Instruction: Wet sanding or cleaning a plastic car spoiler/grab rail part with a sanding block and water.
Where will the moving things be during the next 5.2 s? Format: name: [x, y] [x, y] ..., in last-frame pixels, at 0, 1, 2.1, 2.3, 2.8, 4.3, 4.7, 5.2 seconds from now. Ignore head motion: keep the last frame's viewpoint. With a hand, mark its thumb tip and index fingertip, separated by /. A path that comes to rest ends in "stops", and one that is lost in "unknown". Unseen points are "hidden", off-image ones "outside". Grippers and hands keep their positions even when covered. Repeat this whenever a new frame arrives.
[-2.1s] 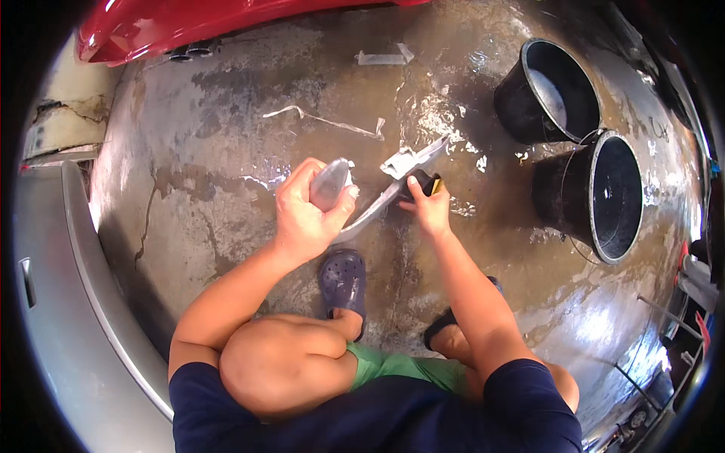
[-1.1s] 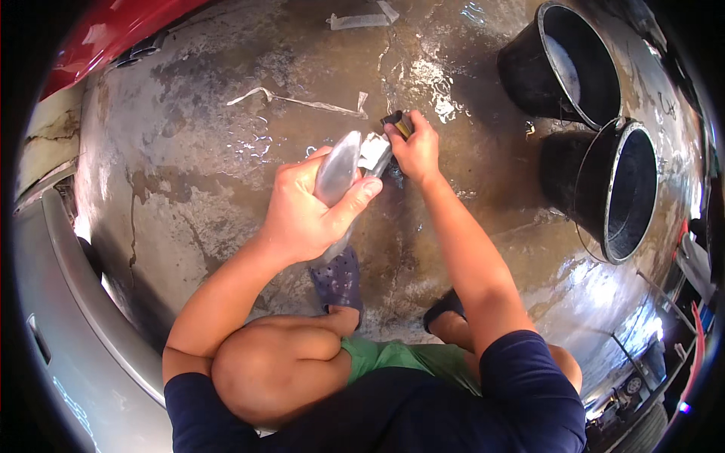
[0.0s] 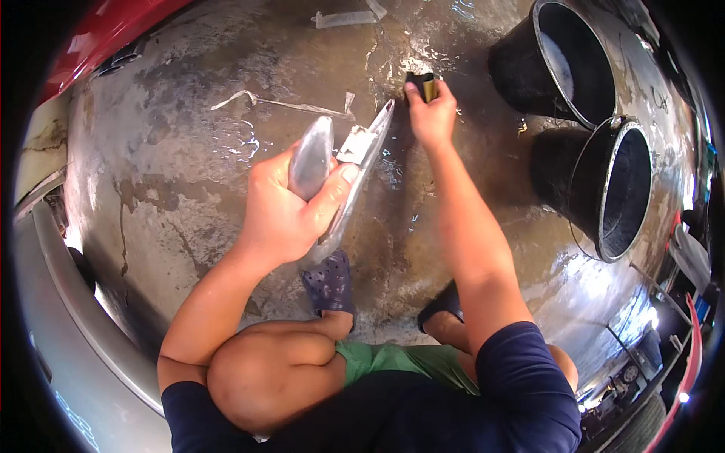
silver-white U-shaped grab rail: [321, 253] [308, 252] [322, 226] [325, 220] [321, 223] [305, 249] stops
yellow sanding block with black sandpaper: [421, 87] [464, 65] [430, 145] [470, 114] hidden [306, 126] [319, 129] [344, 110]
left hand: [347, 170]/[336, 179] [287, 148]/[288, 155] [353, 161]/[334, 121] [364, 158]/[347, 118] [251, 140]/[245, 141] [284, 168]/[281, 177] [295, 164]/[288, 170] [290, 165]/[290, 161]
right hand: [400, 90]/[413, 95] [442, 60]/[455, 76] [428, 150]/[430, 127] [480, 114]/[466, 92] [610, 147]/[609, 142] [281, 155]/[300, 140] [310, 150]/[318, 127] [319, 140]/[332, 110]

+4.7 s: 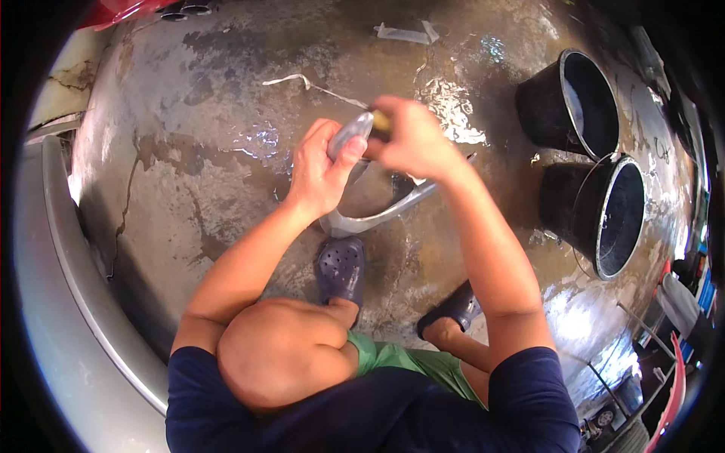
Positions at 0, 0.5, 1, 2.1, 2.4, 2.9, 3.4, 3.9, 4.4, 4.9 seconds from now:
silver-white U-shaped grab rail: [349, 226] [346, 226] [347, 226] [345, 221] [346, 218] [343, 223] [338, 220] [358, 206] [362, 193] [357, 178]
yellow sanding block with black sandpaper: [379, 123] [405, 113] [381, 113] [453, 150] [461, 156] [394, 145] [442, 142] [400, 101] [389, 91] [380, 87]
left hand: [362, 144]/[344, 153] [358, 143]/[347, 146] [356, 140]/[352, 134] [323, 101]/[328, 110] [309, 105]/[312, 110] [310, 125]/[289, 120] [298, 152]/[283, 154] [358, 166]/[352, 171] [375, 129]/[369, 132] [380, 123]/[371, 123]
right hand: [369, 139]/[378, 123] [379, 133]/[392, 112] [358, 138]/[377, 128] [446, 145]/[453, 145] [459, 162]/[462, 147] [405, 167]/[406, 137] [448, 168]/[445, 145] [406, 122]/[411, 87] [398, 97]/[399, 82] [386, 101]/[387, 89]

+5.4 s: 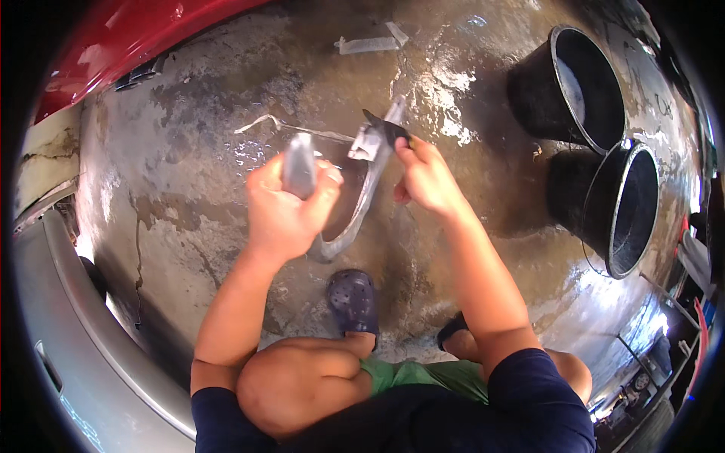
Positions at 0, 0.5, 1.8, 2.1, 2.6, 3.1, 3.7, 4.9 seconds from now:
silver-white U-shaped grab rail: [328, 249] [316, 250] [330, 286] stops
yellow sanding block with black sandpaper: [389, 130] [391, 149] [356, 172] [366, 162] [431, 171] [373, 149] [370, 146] [365, 152]
left hand: [326, 177]/[325, 183] [277, 193]/[269, 210] [309, 238]/[310, 253] [314, 236]/[312, 255] [305, 240]/[307, 250] [307, 243]/[309, 254] [310, 241]/[311, 252] [304, 239]/[303, 233]
right hand: [394, 141]/[389, 148] [404, 158]/[398, 119] [368, 182]/[368, 148] [369, 184]/[363, 149] [440, 167]/[438, 140] [372, 152]/[388, 144] [365, 154]/[379, 144] [355, 158]/[372, 150]

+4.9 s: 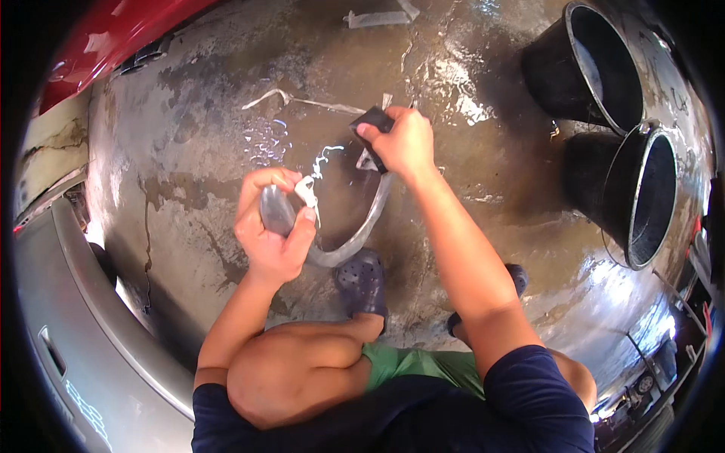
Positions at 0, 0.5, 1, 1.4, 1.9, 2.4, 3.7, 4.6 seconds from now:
silver-white U-shaped grab rail: [331, 258] [329, 273] [341, 284] [340, 287] [305, 254] [325, 215] [343, 221] [351, 226]
yellow sanding block with black sandpaper: [373, 128] [320, 165] [387, 121] [398, 130] [490, 146] [449, 166] [438, 173] [453, 182]
left hand: [306, 213]/[305, 207] [304, 215]/[279, 193] [306, 205]/[308, 197] [319, 195]/[308, 178] [372, 268]/[400, 262] [389, 246]/[414, 211] [369, 224]/[382, 167] [368, 227]/[381, 167]
right hand: [362, 134]/[380, 127] [306, 174]/[321, 167] [379, 131]/[394, 126] [390, 134]/[406, 132] [479, 134]/[477, 134] [437, 162]/[450, 163] [428, 169]/[443, 168] [444, 167]/[457, 170]

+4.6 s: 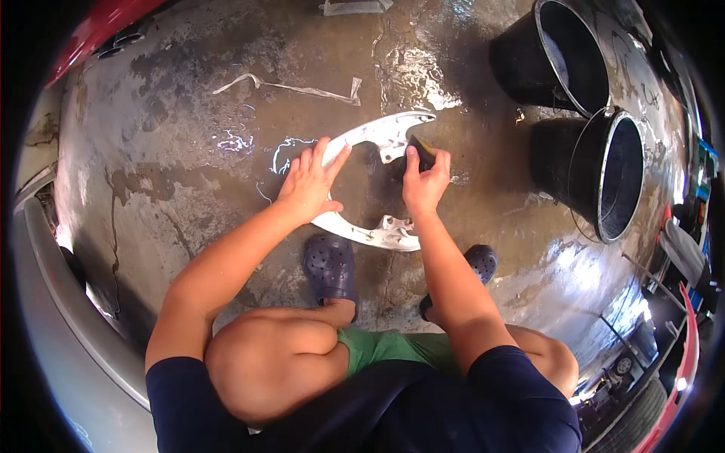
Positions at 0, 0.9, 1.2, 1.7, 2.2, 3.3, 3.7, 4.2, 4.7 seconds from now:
silver-white U-shaped grab rail: [319, 193] [315, 179] [315, 179] [291, 194] [295, 207] [292, 204] [295, 209] [290, 191] [278, 193]
yellow sanding block with black sandpaper: [419, 156] [578, 145] [624, 147] [438, 163] [399, 128] [397, 138] [407, 139] [416, 106] [325, 183]
left hand: [334, 205]/[346, 143] [370, 178]/[402, 150] [380, 167]/[410, 140] [353, 178]/[373, 143] [337, 151]/[359, 131] [348, 151]/[364, 120] [338, 148]/[381, 121] [301, 188]/[291, 171] [304, 177]/[301, 186]
right hand: [410, 142]/[422, 145] [601, 154]/[598, 147] [610, 151]/[606, 136] [427, 153]/[431, 144] [385, 121]/[402, 122] [381, 120]/[393, 115] [387, 132]/[397, 127] [402, 102]/[409, 90] [322, 182]/[328, 177]

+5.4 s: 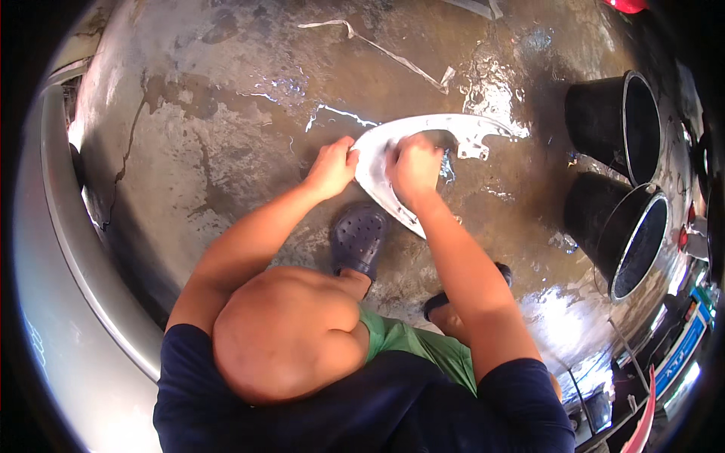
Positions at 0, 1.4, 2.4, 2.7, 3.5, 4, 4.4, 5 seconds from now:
silver-white U-shaped grab rail: [372, 159] [361, 129] [361, 129] [360, 129] [357, 130] [358, 125] [366, 130] [367, 125]
yellow sanding block with black sandpaper: [395, 155] [427, 202] [439, 219] [442, 216] [642, 241] [642, 233] [478, 217] hidden
left hand: [354, 151]/[351, 151] [395, 219]/[415, 175] [397, 226]/[419, 187] unknown
right hand: [390, 154]/[401, 154] [419, 200]/[428, 194] [423, 213]/[437, 212] [426, 207]/[438, 207] [649, 239]/[652, 228] [635, 234]/[634, 216] [506, 226]/[481, 199] [622, 230]/[617, 223]

